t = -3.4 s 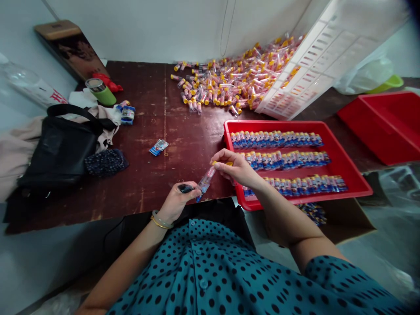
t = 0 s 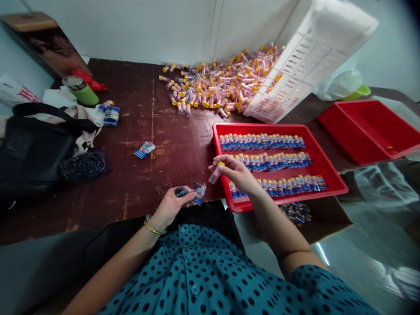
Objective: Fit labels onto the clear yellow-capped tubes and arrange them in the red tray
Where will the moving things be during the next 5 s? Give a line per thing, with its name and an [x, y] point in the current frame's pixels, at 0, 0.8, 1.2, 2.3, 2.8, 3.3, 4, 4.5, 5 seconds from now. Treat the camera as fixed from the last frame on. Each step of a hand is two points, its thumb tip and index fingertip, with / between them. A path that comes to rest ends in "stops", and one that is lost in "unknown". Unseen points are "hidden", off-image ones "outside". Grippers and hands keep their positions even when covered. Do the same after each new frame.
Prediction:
stack of blue sleeve labels: [182, 192] [191, 194] [194, 193] [185, 189] [175, 186] [138, 192] [159, 191] [158, 200] [165, 199]
clear yellow-capped tube: [217, 172] [207, 186] [207, 196] [309, 150] hidden hidden hidden hidden hidden
clear yellow-capped tube: hidden hidden hidden hidden hidden [184, 113] [182, 183] [190, 174] [190, 186]
clear yellow-capped tube: hidden hidden hidden hidden hidden hidden [188, 184] [198, 181] [208, 177]
blue sleeve label: [199, 193] [202, 199] [205, 204] [307, 153] hidden hidden hidden hidden hidden
blue sleeve label: hidden hidden hidden hidden hidden hidden [170, 198] [176, 199] [182, 200]
left hand: [199, 193]/[193, 196] [203, 195]/[203, 195] [206, 195]/[206, 194] [197, 189]/[196, 183] [184, 179]/[186, 184] [148, 183]/[152, 184] [175, 190]/[176, 190] [177, 202]/[170, 205] [185, 203]/[178, 205]
right hand: [218, 168]/[214, 162] [207, 182]/[211, 177] [205, 199]/[210, 191] [315, 142]/[317, 144] [224, 107]/[224, 109] [179, 113]/[182, 112] [174, 187]/[175, 187] [194, 172]/[188, 167] [192, 180]/[192, 172]

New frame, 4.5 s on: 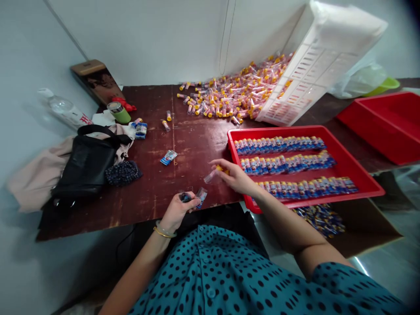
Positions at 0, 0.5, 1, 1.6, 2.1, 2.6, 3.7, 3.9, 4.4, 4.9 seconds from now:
stack of blue sleeve labels: [186, 198] [192, 197] [200, 192] [204, 190] [207, 190] [210, 190] [197, 192] [198, 192] [198, 193] [200, 195]
clear yellow-capped tube: [213, 174] [214, 185] [212, 192] [215, 188] [332, 143] [333, 146] hidden hidden hidden hidden
clear yellow-capped tube: [220, 180] [230, 177] [227, 189] [230, 186] hidden hidden [230, 170] [227, 172] [236, 178] [225, 179]
blue sleeve label: [201, 198] [207, 199] [209, 198] [213, 195] [330, 149] [331, 151] hidden hidden hidden hidden
left hand: [202, 200]/[196, 204] [209, 200]/[203, 203] [212, 192]/[214, 193] [216, 189]/[216, 188] unknown
right hand: [216, 173]/[210, 169] [216, 179]/[214, 173] [213, 192]/[211, 185] [217, 187]/[215, 179] [331, 134]/[325, 138] [338, 130]/[333, 134] [235, 162]/[230, 158] [233, 163]/[229, 159] [228, 168]/[224, 172] [229, 174]/[228, 169]

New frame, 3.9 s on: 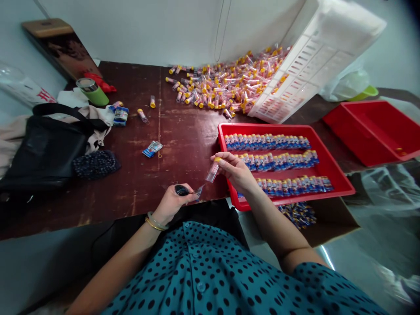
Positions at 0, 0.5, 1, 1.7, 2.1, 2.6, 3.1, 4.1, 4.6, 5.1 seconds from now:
stack of blue sleeve labels: [182, 190] [181, 191] [184, 193] [193, 196] [195, 192] [194, 190] [195, 189] [173, 189] [158, 184] [145, 179]
clear yellow-capped tube: [213, 170] [223, 176] [210, 177] [209, 190] [206, 198] [205, 197] [212, 189] hidden hidden hidden
clear yellow-capped tube: [142, 115] [142, 115] [142, 115] [142, 115] [142, 115] [142, 115] [142, 115] [142, 115] [135, 116] [158, 127]
blue sleeve label: [198, 193] [200, 192] [200, 195] [201, 206] [203, 205] [203, 204] [210, 193] hidden hidden hidden
left hand: [200, 196]/[193, 198] [199, 196]/[193, 197] [200, 201]/[195, 200] [205, 197]/[206, 197] [208, 194]/[208, 194] [208, 194]/[208, 189] [206, 184]/[208, 184] [180, 180]/[184, 191] unknown
right hand: [220, 160]/[217, 156] [216, 165]/[211, 169] [215, 172]/[214, 166] [213, 186]/[214, 186] [208, 199]/[208, 195] [207, 197]/[207, 181] [217, 184]/[217, 179] [170, 122]/[171, 121] [136, 120]/[133, 118] [150, 105]/[147, 106]

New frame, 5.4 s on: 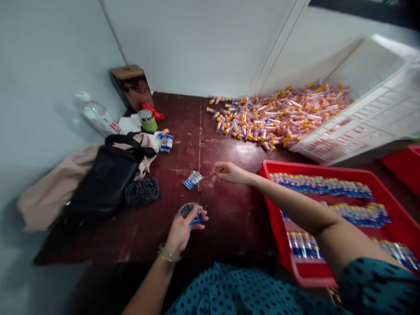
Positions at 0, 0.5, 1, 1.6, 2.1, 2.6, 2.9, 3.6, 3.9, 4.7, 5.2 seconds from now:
stack of blue sleeve labels: [191, 214] [223, 233] [228, 249] [234, 248] [237, 250] [250, 259] [255, 256] [261, 252] [264, 254] [256, 240] [254, 247]
clear yellow-capped tube: [215, 175] [244, 218] [263, 219] [259, 226] [259, 232] [259, 256] [262, 261] [303, 225] [311, 204] hidden hidden
clear yellow-capped tube: [222, 171] [254, 223] hidden hidden hidden [287, 260] [293, 267] hidden hidden [287, 235] [301, 228]
blue sleeve label: hidden [239, 241] [248, 254] [253, 255] [254, 257] [265, 278] [272, 279] [319, 240] [320, 214] hidden hidden
left hand: [199, 208]/[201, 209] [241, 238]/[234, 230] [250, 261]/[238, 256] [256, 261]/[243, 254] [259, 263]/[244, 252] [268, 263]/[263, 261] [272, 261]/[267, 259] [276, 252]/[270, 242] [279, 255]/[271, 243] [276, 248]/[263, 238] [276, 260]/[263, 255]
right hand: [217, 175]/[213, 177] [241, 230]/[242, 233] [287, 220]/[273, 211] [282, 231]/[270, 219] [279, 234]/[269, 222] [273, 262]/[267, 251] [278, 273]/[271, 258] [323, 226]/[311, 223] [321, 198]/[325, 201] [279, 241]/[275, 243] [320, 229]/[313, 216]

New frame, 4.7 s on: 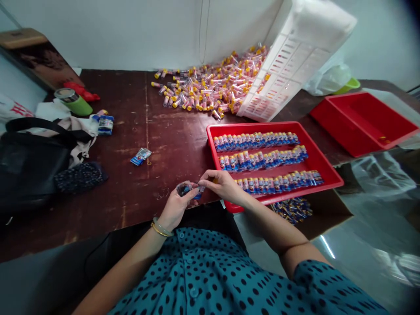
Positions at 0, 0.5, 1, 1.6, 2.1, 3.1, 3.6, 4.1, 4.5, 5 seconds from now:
stack of blue sleeve labels: [185, 189] [182, 195] [182, 195] [187, 195] [187, 193] hidden hidden hidden [156, 190] [160, 193]
clear yellow-capped tube: [211, 179] [217, 170] [206, 177] [199, 195] [201, 193] hidden hidden hidden hidden hidden
clear yellow-capped tube: hidden hidden hidden hidden hidden hidden [162, 103] [165, 120] [183, 155] [183, 187]
blue sleeve label: [199, 192] [199, 192] [198, 192] [196, 202] [197, 200] hidden hidden hidden hidden hidden
left hand: [199, 190]/[194, 187] [199, 199]/[192, 199] [201, 200]/[195, 200] [199, 193]/[201, 189] [197, 191]/[200, 187] unknown
right hand: [198, 183]/[200, 187] [222, 163]/[221, 157] [208, 170]/[211, 164] [199, 197]/[202, 193] [204, 190]/[205, 187] [185, 107]/[180, 106] [168, 104]/[165, 100] [163, 125]/[166, 118] [180, 159]/[181, 157] [175, 192]/[177, 192]

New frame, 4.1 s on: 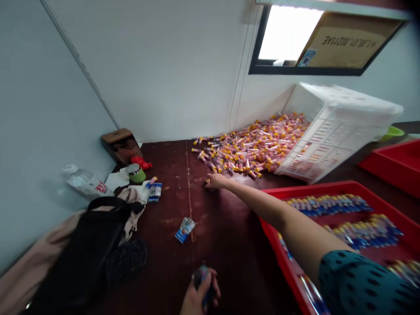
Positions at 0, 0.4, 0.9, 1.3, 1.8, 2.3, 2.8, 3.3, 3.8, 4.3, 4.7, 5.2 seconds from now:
stack of blue sleeve labels: hidden [218, 293] [229, 305] outside outside outside outside outside outside [276, 295] [269, 304] [271, 307]
clear yellow-capped tube: [209, 181] [235, 227] [261, 299] [263, 293] [275, 288] [276, 310] outside outside [332, 236] hidden hidden hidden
clear yellow-capped tube: hidden hidden hidden [274, 290] [296, 278] [293, 296] outside outside [315, 308] [312, 294] [314, 289] [312, 286]
blue sleeve label: hidden hidden outside outside outside outside outside outside [336, 243] hidden hidden hidden
right hand: [207, 187]/[209, 179] [233, 234]/[232, 229] [252, 309]/[252, 307] [263, 294]/[253, 286] [280, 277]/[265, 262] [278, 300]/[272, 280] outside outside/[291, 303] [329, 224]/[329, 217] [301, 299]/[299, 298] [311, 277]/[293, 263] [320, 276]/[305, 258]

